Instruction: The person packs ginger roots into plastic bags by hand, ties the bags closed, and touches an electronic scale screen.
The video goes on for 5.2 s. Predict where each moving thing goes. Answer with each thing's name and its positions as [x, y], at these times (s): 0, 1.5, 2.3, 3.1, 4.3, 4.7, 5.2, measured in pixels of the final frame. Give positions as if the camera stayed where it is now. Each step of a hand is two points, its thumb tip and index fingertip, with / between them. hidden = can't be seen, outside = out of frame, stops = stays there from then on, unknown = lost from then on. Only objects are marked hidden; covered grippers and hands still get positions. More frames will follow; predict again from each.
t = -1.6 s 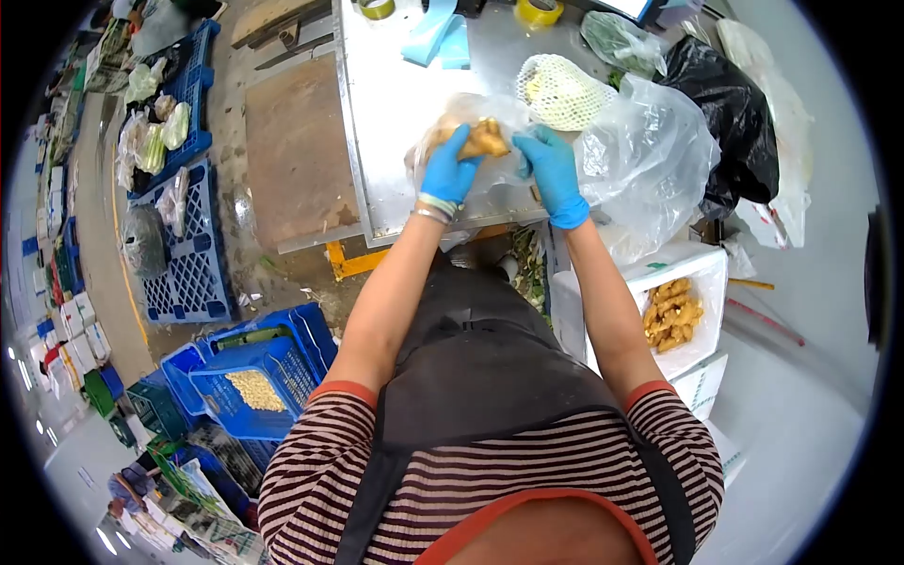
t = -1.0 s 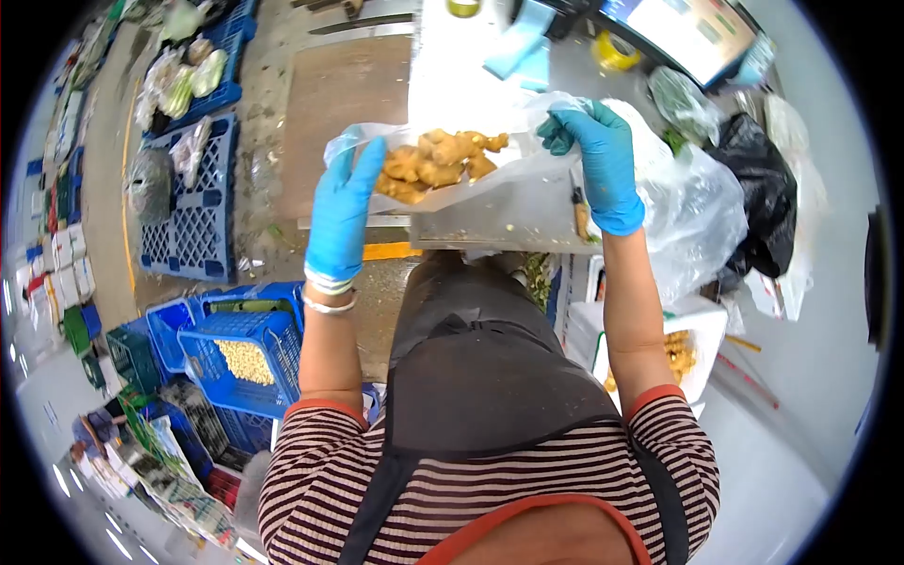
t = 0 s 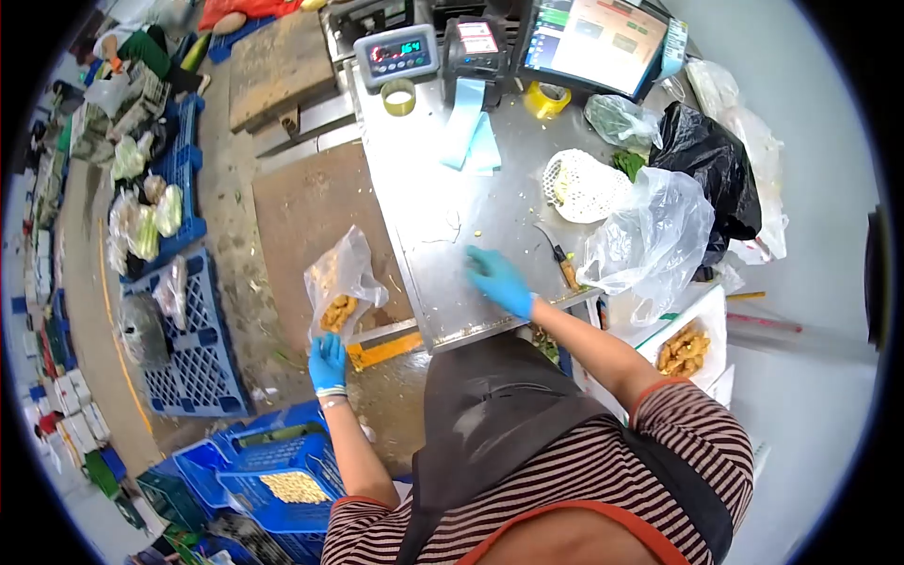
large ginger root: hidden [687, 375] [679, 364] [565, 351] [654, 390] [632, 387] [544, 386]
small knife with wooden handle: [561, 260] hidden hidden [559, 254] [662, 388] [626, 383] [560, 314]
left hand: [313, 337]/[321, 329] [691, 382]/[683, 376] [680, 369]/[676, 363] [580, 376]/[562, 346] [654, 408]/[653, 383] [635, 403]/[627, 386] [555, 405]/[536, 383]
right hand: [472, 275]/[467, 254] [702, 382]/[690, 375] [686, 393]/[686, 385] [586, 285]/[590, 263] [672, 396]/[671, 389] [643, 388]/[640, 378] [581, 334]/[572, 318]

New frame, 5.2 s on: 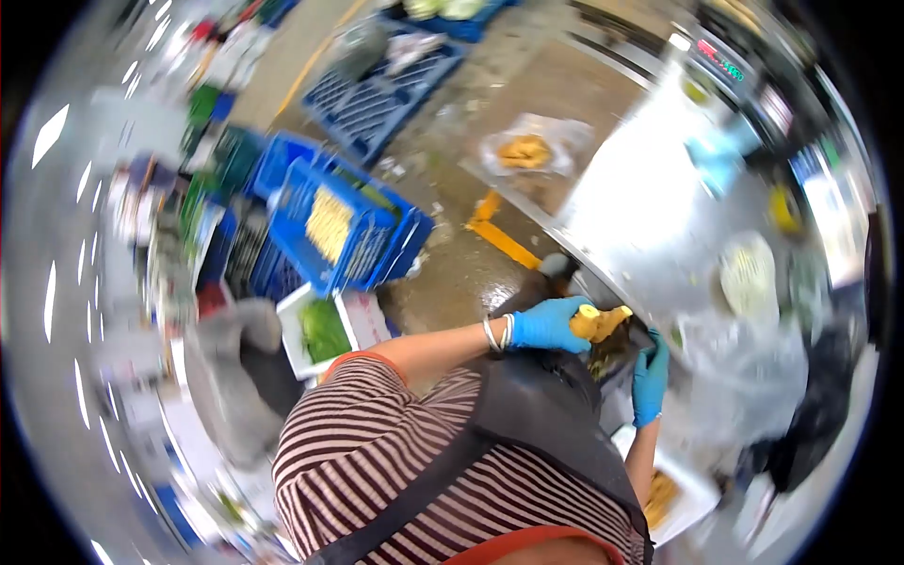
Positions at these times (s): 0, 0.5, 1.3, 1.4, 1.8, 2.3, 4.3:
clear plastic bag of ginger: [533, 148] [533, 148] [540, 126] [542, 126] [547, 123] [559, 108] [536, 109]
large ginger root: [597, 323] [473, 216] [554, 140] [555, 142] hidden hidden hidden
small knife with wooden handle: [646, 332] [669, 301] [699, 254] stops
left hand: [586, 346]/[593, 317] [476, 217]/[476, 202] [555, 140]/[557, 136] [547, 142]/[551, 139] [513, 137]/[529, 147] [571, 138]/[587, 147] [503, 141]/[501, 143]
right hand: [646, 354]/[654, 336] [650, 205]/[656, 180] [557, 111]/[560, 118] [563, 115]/[564, 121] [573, 145]/[587, 148] [607, 233]/[611, 231] [555, 115]/[554, 123]

